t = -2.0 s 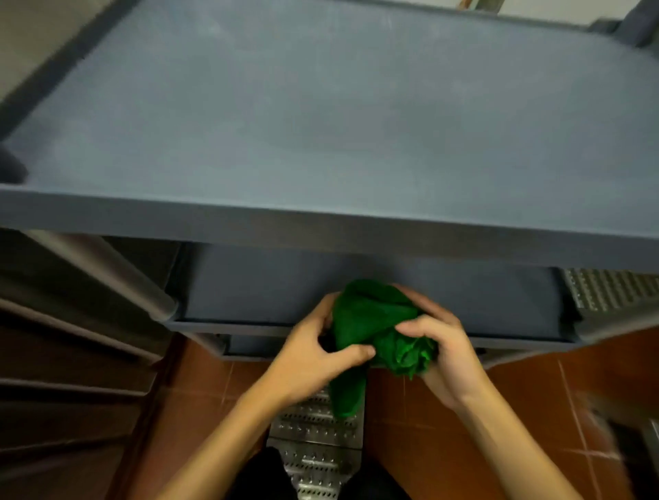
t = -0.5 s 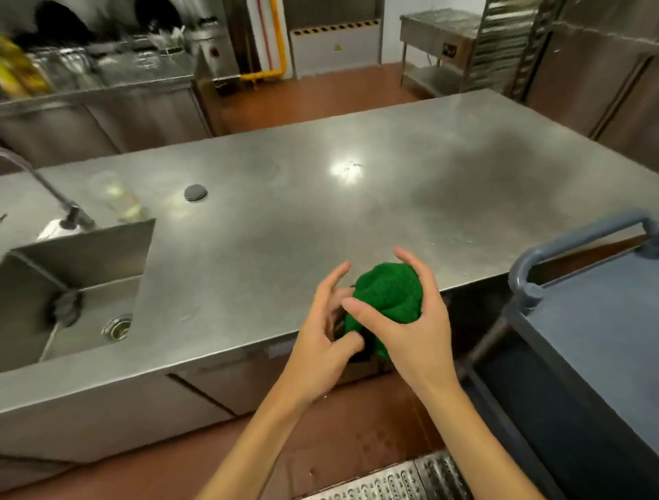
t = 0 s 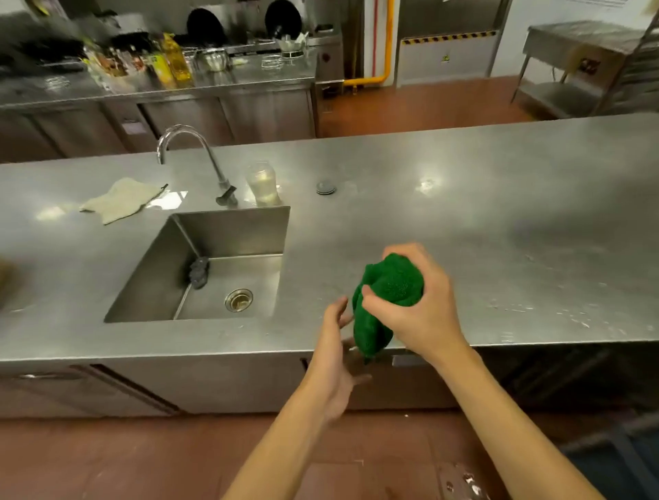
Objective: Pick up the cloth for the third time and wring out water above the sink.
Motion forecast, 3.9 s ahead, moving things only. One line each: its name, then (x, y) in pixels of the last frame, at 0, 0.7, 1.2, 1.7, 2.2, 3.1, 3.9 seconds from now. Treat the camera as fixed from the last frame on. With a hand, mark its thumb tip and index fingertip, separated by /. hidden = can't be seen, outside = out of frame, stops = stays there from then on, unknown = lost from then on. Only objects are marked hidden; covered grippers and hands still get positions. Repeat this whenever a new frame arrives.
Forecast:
green cloth: (383, 297) (195, 244) (178, 198) (163, 157) (161, 161) (189, 193) (286, 229)
left hand: (349, 300)/(374, 316) (192, 225)/(211, 227) (190, 185)/(189, 194) (177, 156)/(166, 161) (169, 169)/(161, 165) (180, 192)/(182, 186) (276, 207)/(279, 205)
right hand: (364, 290)/(378, 262) (173, 250)/(186, 201) (221, 212)/(203, 172) (177, 199)/(179, 190) (161, 205)/(161, 197) (185, 216)/(210, 196) (279, 243)/(305, 235)

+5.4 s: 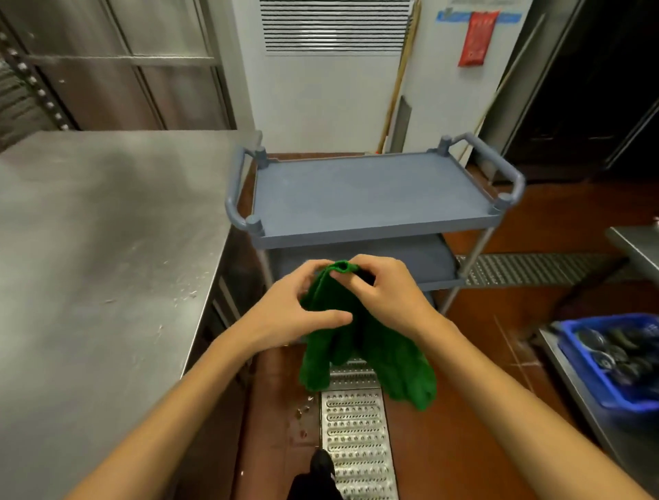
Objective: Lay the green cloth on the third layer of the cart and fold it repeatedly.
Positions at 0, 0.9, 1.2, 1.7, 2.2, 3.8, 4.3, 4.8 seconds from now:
green cloth: (362, 335) (331, 257) (351, 257) (365, 275) (349, 315) (315, 285) stops
left hand: (348, 316)/(346, 269) (335, 213)/(337, 214) (344, 215)/(346, 217) (334, 262)/(335, 262) (323, 306)/(326, 305) (302, 293)/(298, 294) (302, 294)/(300, 290) (295, 298)/(298, 291)
right hand: (335, 271)/(333, 276) (330, 296)/(335, 277) (374, 286)/(383, 287) (402, 295)/(406, 291) (374, 310)/(372, 308) (332, 289)/(331, 285) (338, 293)/(335, 286) (343, 294)/(341, 291)

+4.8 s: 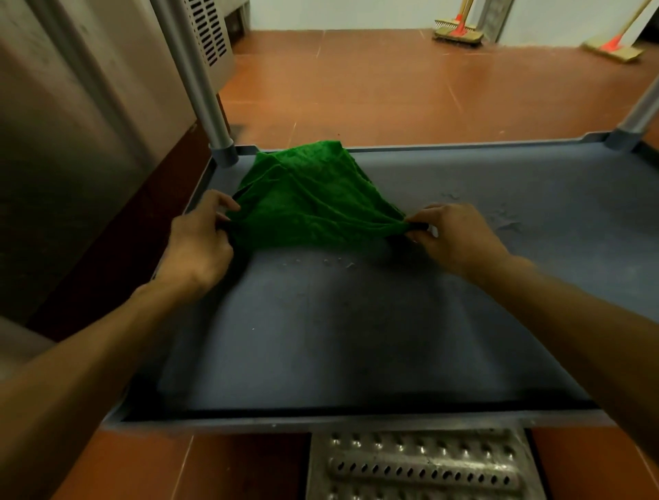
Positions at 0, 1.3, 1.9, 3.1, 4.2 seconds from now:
green cloth: (311, 200) (310, 264) (310, 358) (323, 351) (301, 351)
left hand: (218, 232)/(235, 204) (205, 342)/(209, 334) (145, 425)/(166, 410) (252, 415)/(253, 327) (238, 304)/(226, 287)
right hand: (412, 232)/(403, 220) (433, 309)/(420, 295) (464, 383)/(441, 380) (390, 386)/(375, 323) (380, 298)/(376, 282)

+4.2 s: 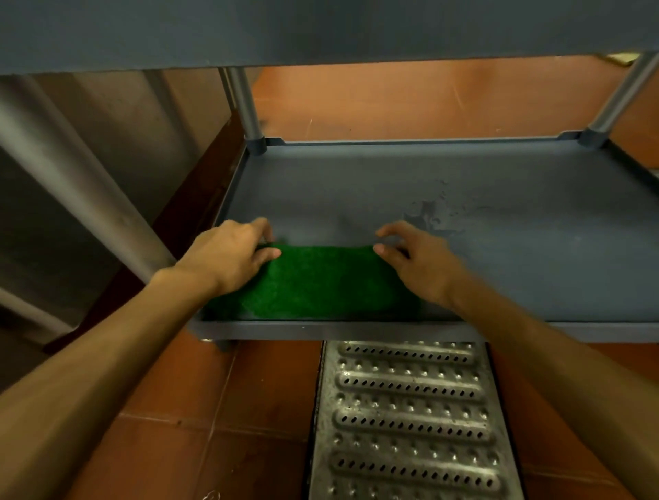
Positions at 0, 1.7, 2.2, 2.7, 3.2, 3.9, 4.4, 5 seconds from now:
green cloth: (321, 282) hidden (415, 162) (406, 172) (413, 183) (419, 208) (423, 229) (419, 228)

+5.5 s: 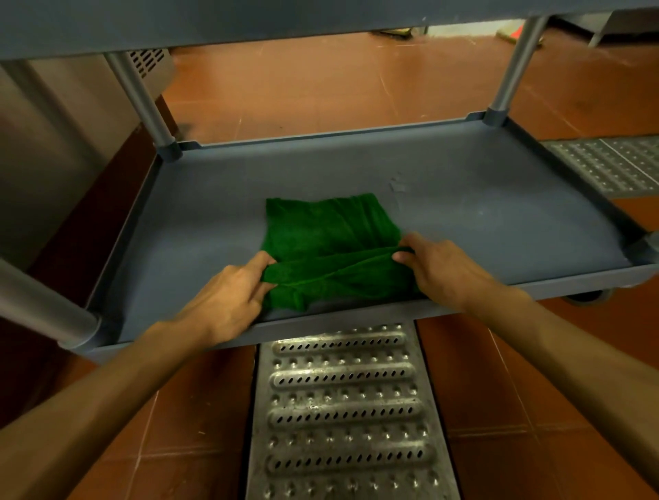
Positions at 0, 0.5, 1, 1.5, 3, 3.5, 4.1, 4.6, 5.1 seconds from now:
green cloth: (332, 249) (332, 281) (320, 318) (330, 284) (381, 219) (394, 183) (400, 158) (396, 165) (391, 185)
left hand: (269, 281)/(279, 268) (292, 325)/(279, 310) (234, 351)/(246, 312) (269, 280)/(257, 265) (278, 181)/(303, 150) (346, 136)/(344, 127) (354, 178)/(363, 169) (339, 197)/(346, 180) (337, 235)/(346, 208)
right hand: (397, 251)/(402, 250) (383, 313)/(395, 294) (388, 347)/(385, 334) (398, 265)/(406, 241) (516, 169)/(515, 158) (488, 136)/(487, 124) (457, 186)/(453, 182) (453, 199)/(456, 194) (455, 224)/(458, 222)

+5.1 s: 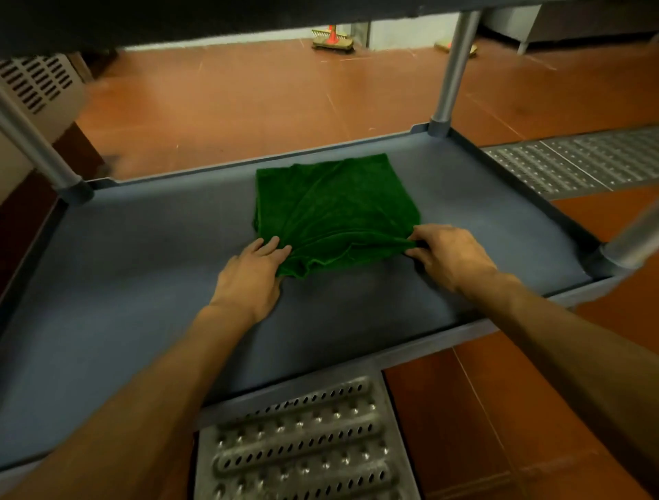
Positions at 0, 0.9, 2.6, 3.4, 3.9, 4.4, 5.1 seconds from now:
green cloth: (334, 213) (331, 255) hidden hidden hidden (434, 152) (418, 191)
left hand: (279, 275)/(288, 242) (261, 331)/(274, 287) unknown
right hand: (407, 250)/(410, 247) (410, 298)/(410, 290) unknown

